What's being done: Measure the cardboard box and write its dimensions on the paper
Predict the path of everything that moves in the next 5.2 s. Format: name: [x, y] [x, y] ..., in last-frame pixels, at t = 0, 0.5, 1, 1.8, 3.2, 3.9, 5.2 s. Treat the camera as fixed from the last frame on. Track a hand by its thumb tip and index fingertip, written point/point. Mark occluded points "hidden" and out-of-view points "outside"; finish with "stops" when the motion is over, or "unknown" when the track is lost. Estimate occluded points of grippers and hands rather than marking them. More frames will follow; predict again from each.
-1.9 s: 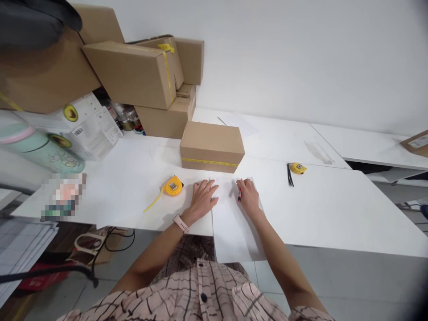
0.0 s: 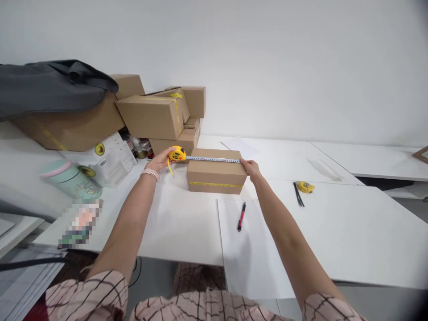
yellow tape measure with yellow strap: [177, 154] [180, 153] [220, 191] [193, 186] [223, 206] [223, 190] [228, 270]
small closed cardboard box with yellow tape stripe: [216, 171] [216, 171] [216, 171] [216, 171] [218, 160] [217, 161] [218, 171]
left hand: [178, 149]/[179, 148] [181, 149]/[182, 148] [225, 184]/[228, 188] [199, 184]/[195, 176] [231, 206]/[228, 199] [230, 191]/[227, 182] [231, 294]/[232, 253]
right hand: [240, 160]/[244, 163] [242, 156]/[246, 161] [221, 142]/[224, 148] [246, 145]/[240, 148] [228, 140]/[232, 148] [228, 141]/[233, 149] [260, 199]/[253, 209]

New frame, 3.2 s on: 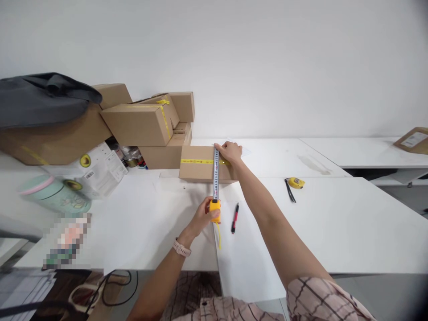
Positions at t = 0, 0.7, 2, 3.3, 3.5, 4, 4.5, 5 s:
yellow tape measure with yellow strap: [215, 210] [214, 193] [219, 276] [183, 211] stops
red and black pen: [235, 218] [235, 218] [235, 218] [241, 205] [235, 205] [236, 196] stops
small closed cardboard box with yellow tape stripe: [208, 164] [208, 164] [209, 175] stops
left hand: [221, 210]/[219, 202] [220, 194]/[217, 185] [224, 301]/[226, 258] [232, 229]/[230, 212] stops
right hand: [216, 144]/[222, 151] [216, 145]/[222, 151] [248, 200]/[243, 210] [230, 197]/[231, 204] [224, 198]/[226, 202] stops

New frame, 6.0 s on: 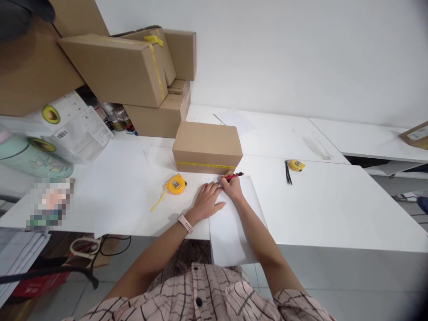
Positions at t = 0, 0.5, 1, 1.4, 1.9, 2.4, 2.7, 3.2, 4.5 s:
yellow tape measure with yellow strap: [176, 185] [176, 185] [176, 185] [176, 185] [176, 185] [176, 185] [176, 185] [176, 185] [190, 188]
red and black pen: [231, 177] [232, 177] [233, 176] [232, 176] [234, 176] [235, 176] [234, 176] [233, 176] [234, 200]
left hand: [224, 203]/[223, 189] [224, 203]/[224, 189] [224, 203]/[223, 189] [224, 203]/[224, 190] [224, 203]/[223, 190] [224, 203]/[223, 190] [224, 203]/[224, 190] [224, 203]/[223, 189] [193, 194]/[194, 182]
right hand: [223, 178]/[225, 180] [223, 178]/[226, 180] [224, 177]/[227, 179] [224, 176]/[226, 179] [225, 177]/[227, 179] [226, 176]/[228, 179] [225, 176]/[227, 179] [226, 177]/[227, 179] [207, 182]/[201, 182]

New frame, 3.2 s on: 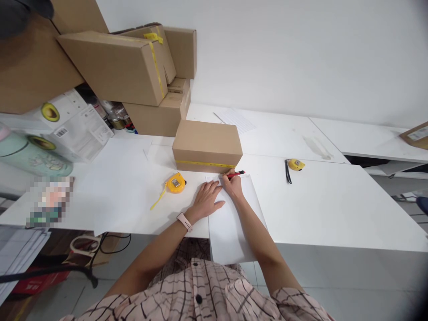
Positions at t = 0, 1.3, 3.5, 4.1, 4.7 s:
yellow tape measure with yellow strap: [176, 184] [190, 185] [202, 172] [205, 172] [165, 153]
red and black pen: [233, 175] [233, 199] stops
left hand: [224, 202]/[223, 188] [192, 193]/[193, 180] [202, 166]/[209, 168] [205, 166]/[211, 167] [168, 152]/[167, 147]
right hand: [225, 176]/[227, 178] [206, 181]/[200, 180] [212, 114]/[213, 123] [212, 110]/[212, 119] [231, 134]/[234, 129]

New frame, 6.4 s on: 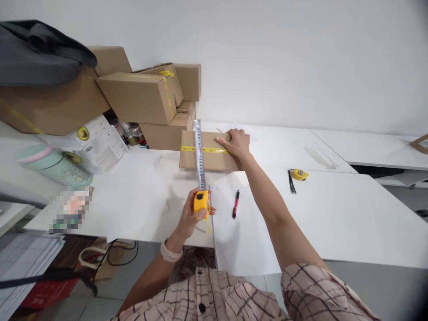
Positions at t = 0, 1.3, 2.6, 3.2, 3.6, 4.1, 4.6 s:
yellow tape measure with yellow strap: [201, 202] [195, 201] [183, 187] stops
red and black pen: [235, 204] [236, 205] [242, 185] stops
left hand: [207, 209]/[203, 192] [200, 210]/[193, 185] [229, 210]/[229, 197] stops
right hand: [218, 136]/[226, 138] [231, 194]/[236, 192] [232, 184]/[236, 188] stops

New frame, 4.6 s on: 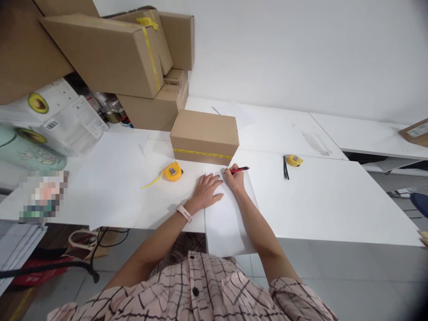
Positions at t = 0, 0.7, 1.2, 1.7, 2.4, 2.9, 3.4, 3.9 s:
yellow tape measure with yellow strap: [173, 172] [173, 172] [173, 172] [173, 172] [200, 179] [157, 112] [166, 120] [162, 123]
red and black pen: [237, 169] [237, 170] [237, 170] [235, 187] [226, 194] stops
left hand: [221, 194]/[223, 182] [222, 194]/[223, 182] [222, 194]/[223, 182] [196, 184]/[197, 175] [199, 181]/[199, 169] [151, 101]/[157, 108] [160, 109]/[164, 116] [157, 110]/[158, 115]
right hand: [227, 170]/[230, 173] [228, 170]/[231, 173] [227, 170]/[231, 174] [234, 183]/[229, 180] [209, 173]/[206, 174] [244, 121]/[249, 124] [237, 129]/[239, 133] [233, 132]/[240, 138]

